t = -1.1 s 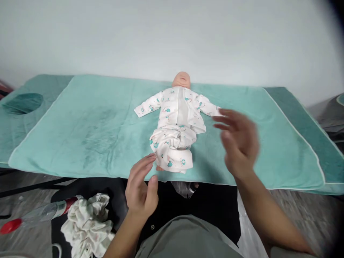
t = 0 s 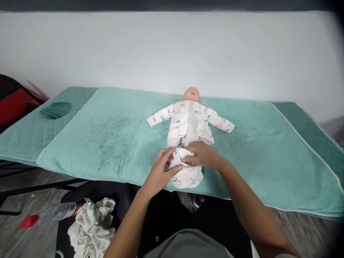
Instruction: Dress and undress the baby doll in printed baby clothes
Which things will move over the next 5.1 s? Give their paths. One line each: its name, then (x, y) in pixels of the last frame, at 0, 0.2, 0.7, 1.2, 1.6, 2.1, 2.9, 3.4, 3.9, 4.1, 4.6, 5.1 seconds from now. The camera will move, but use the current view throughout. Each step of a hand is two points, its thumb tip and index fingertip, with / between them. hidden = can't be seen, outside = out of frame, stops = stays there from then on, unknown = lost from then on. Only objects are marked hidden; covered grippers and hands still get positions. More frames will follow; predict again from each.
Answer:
printed baby pants: (185, 168) (184, 162) (182, 161) (176, 161) (178, 159) (175, 161) (174, 171) (175, 159) (177, 163) (177, 163) (177, 164) (175, 171)
left hand: (180, 168)/(178, 153) (179, 158)/(174, 156) (179, 151)/(179, 143) (166, 134)/(168, 140) (171, 149)/(170, 144) (173, 155)/(174, 150) (161, 167)/(164, 164) (165, 130)/(163, 136) (174, 128)/(174, 125) (149, 125)/(148, 126) (166, 144)/(167, 147) (169, 158)/(171, 158)
right hand: (183, 157)/(191, 157) (183, 147)/(188, 152) (183, 143)/(181, 144) (180, 169)/(172, 160) (171, 151)/(171, 150) (171, 152)/(169, 150) (171, 162)/(173, 161) (180, 146)/(182, 140) (198, 129)/(199, 128) (230, 130)/(230, 131) (191, 151)/(194, 152) (186, 162)/(190, 161)

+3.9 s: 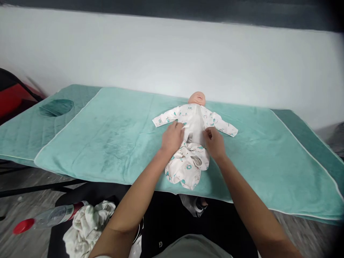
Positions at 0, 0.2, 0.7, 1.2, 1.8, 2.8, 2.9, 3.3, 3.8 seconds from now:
printed baby pants: (186, 166) (186, 166) (186, 165) (185, 172) (188, 161) (188, 149) (190, 148) (188, 151) (187, 151)
left hand: (182, 129)/(181, 127) (156, 126)/(155, 127) (175, 145)/(174, 148) (178, 159)/(180, 159) (173, 138)/(175, 135) (180, 115)/(179, 116) (181, 116)/(180, 117) (180, 114)/(176, 118) (180, 117)/(180, 120)
right hand: (205, 131)/(206, 130) (235, 134)/(236, 134) (199, 152)/(202, 154) (195, 164)/(199, 162) (203, 149)/(212, 150) (204, 117)/(206, 121) (203, 119)/(205, 122) (195, 111)/(197, 114) (203, 116)/(206, 120)

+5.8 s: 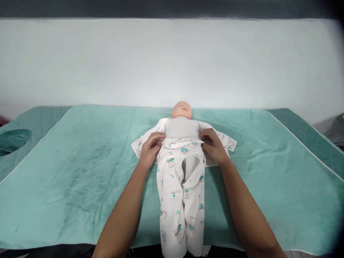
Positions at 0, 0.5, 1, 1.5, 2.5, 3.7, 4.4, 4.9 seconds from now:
printed baby pants: (181, 192) (181, 193) (182, 178) (182, 178) (184, 176) (183, 177) (188, 179) (183, 177)
left hand: (164, 144)/(165, 138) (168, 142)/(171, 138) (164, 128)/(167, 129) (164, 145)/(168, 143) (173, 140)/(168, 136) (172, 144)/(174, 138) (172, 145)/(174, 138) (175, 142)/(175, 134)
right hand: (203, 144)/(200, 138) (195, 145)/(196, 143) (189, 124)/(191, 125) (198, 137)/(198, 142) (196, 137)/(201, 136) (194, 144)/(190, 145) (194, 139)/(189, 135) (194, 139)/(189, 138)

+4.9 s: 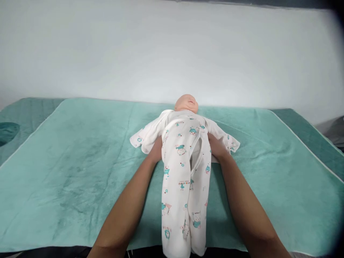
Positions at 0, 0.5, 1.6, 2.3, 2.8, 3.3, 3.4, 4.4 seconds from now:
baby doll: (185, 136) (184, 135) (181, 141) (183, 144) (181, 143) (183, 144) (182, 146) (189, 162)
printed baby pants: (185, 179) (183, 174) (181, 170) (182, 170) (179, 172) (181, 170) (180, 172) (189, 183)
printed baby shirt: (185, 132) (185, 132) (185, 132) (185, 132) (185, 132) (185, 132) (185, 132) (193, 156)
left hand: (177, 142)/(177, 133) (173, 137)/(168, 129) (162, 123)/(162, 126) (169, 153)/(169, 153) (173, 150)/(173, 140) (172, 156)/(172, 145) (169, 153)/(169, 151) (152, 186)/(160, 180)
right hand: (197, 139)/(192, 137) (196, 137)/(193, 136) (191, 115)/(194, 116) (199, 151)/(194, 150) (193, 157)/(187, 145) (192, 165)/(186, 154) (192, 164)/(186, 156) (226, 182)/(213, 184)

